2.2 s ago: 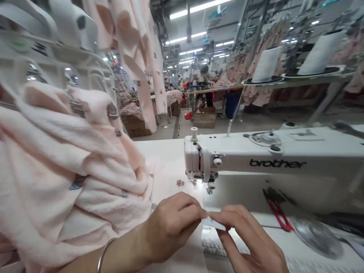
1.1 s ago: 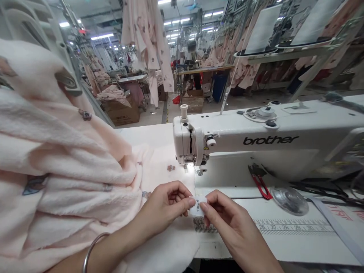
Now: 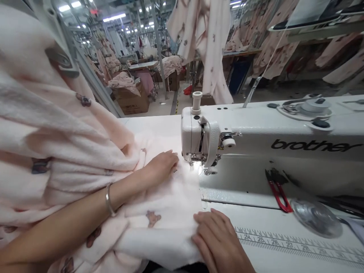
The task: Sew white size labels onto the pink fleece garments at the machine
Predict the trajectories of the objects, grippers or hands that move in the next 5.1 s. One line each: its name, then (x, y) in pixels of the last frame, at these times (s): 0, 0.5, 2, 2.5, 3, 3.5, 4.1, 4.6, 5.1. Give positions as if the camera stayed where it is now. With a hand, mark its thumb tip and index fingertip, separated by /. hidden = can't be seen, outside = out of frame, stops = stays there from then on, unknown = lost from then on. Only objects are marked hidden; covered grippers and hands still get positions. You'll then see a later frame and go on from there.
white size label: (188, 179) (194, 187) (193, 188) (193, 188) (194, 188) (194, 188) (194, 189) (194, 188) (190, 172)
pink fleece garment: (85, 174) (90, 177) (96, 178) (94, 178) (94, 174) (97, 174) (98, 173) (101, 173) (102, 168)
left hand: (175, 166)/(175, 170) (191, 181)/(187, 184) (189, 184)/(188, 187) (188, 185)/(186, 186) (186, 219)/(193, 193) (182, 211)/(194, 194) (181, 212)/(194, 195) (183, 211)/(194, 194) (180, 194)/(189, 179)
right hand: (199, 230)/(198, 237) (199, 215)/(206, 230) (199, 214)/(198, 193) (199, 213)/(198, 193) (199, 213)/(197, 192) (199, 213)/(199, 192) (199, 213)/(199, 192) (209, 198)/(203, 186) unknown

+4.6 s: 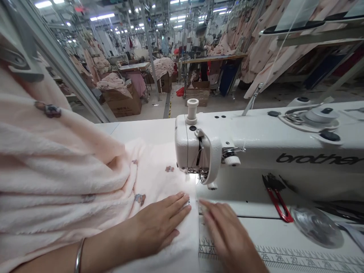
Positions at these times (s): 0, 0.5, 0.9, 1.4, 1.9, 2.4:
white size label: (190, 202) (185, 183) (185, 185) (185, 184) stops
pink fleece garment: (80, 193) (82, 187) (82, 187) (83, 187) (83, 186) (87, 184)
left hand: (179, 231)/(191, 209) (175, 210)/(185, 191) (175, 210)/(185, 191) (174, 210)/(185, 192) (175, 209)/(185, 190) (175, 204)/(185, 188)

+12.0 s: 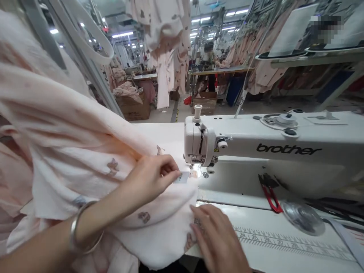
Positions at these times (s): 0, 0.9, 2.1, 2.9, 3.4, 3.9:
white size label: (182, 177) (192, 185) (192, 183) (192, 186) (192, 185) (190, 176)
pink fleece garment: (102, 174) (114, 176) (113, 172) (113, 172) (114, 173) (115, 169)
left hand: (180, 177)/(177, 181) (193, 183)/(190, 186) (184, 194)/(193, 187) (180, 204)/(194, 192) (181, 205)/(194, 192) (180, 193)/(191, 182)
right hand: (197, 225)/(192, 207) (195, 207)/(200, 190) (196, 205)/(198, 189) (197, 205)/(199, 191) (200, 205)/(199, 190) (209, 180)/(198, 170)

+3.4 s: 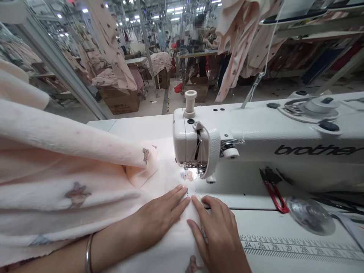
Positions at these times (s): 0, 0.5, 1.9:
white size label: (187, 191) (185, 180) (186, 174)
pink fleece garment: (82, 193) (87, 185) (89, 182)
left hand: (176, 216)/(190, 200) (173, 201)/(186, 187) (176, 187)/(185, 180)
right hand: (198, 217)/(196, 198) (206, 183)/(193, 171) (206, 201)/(189, 180)

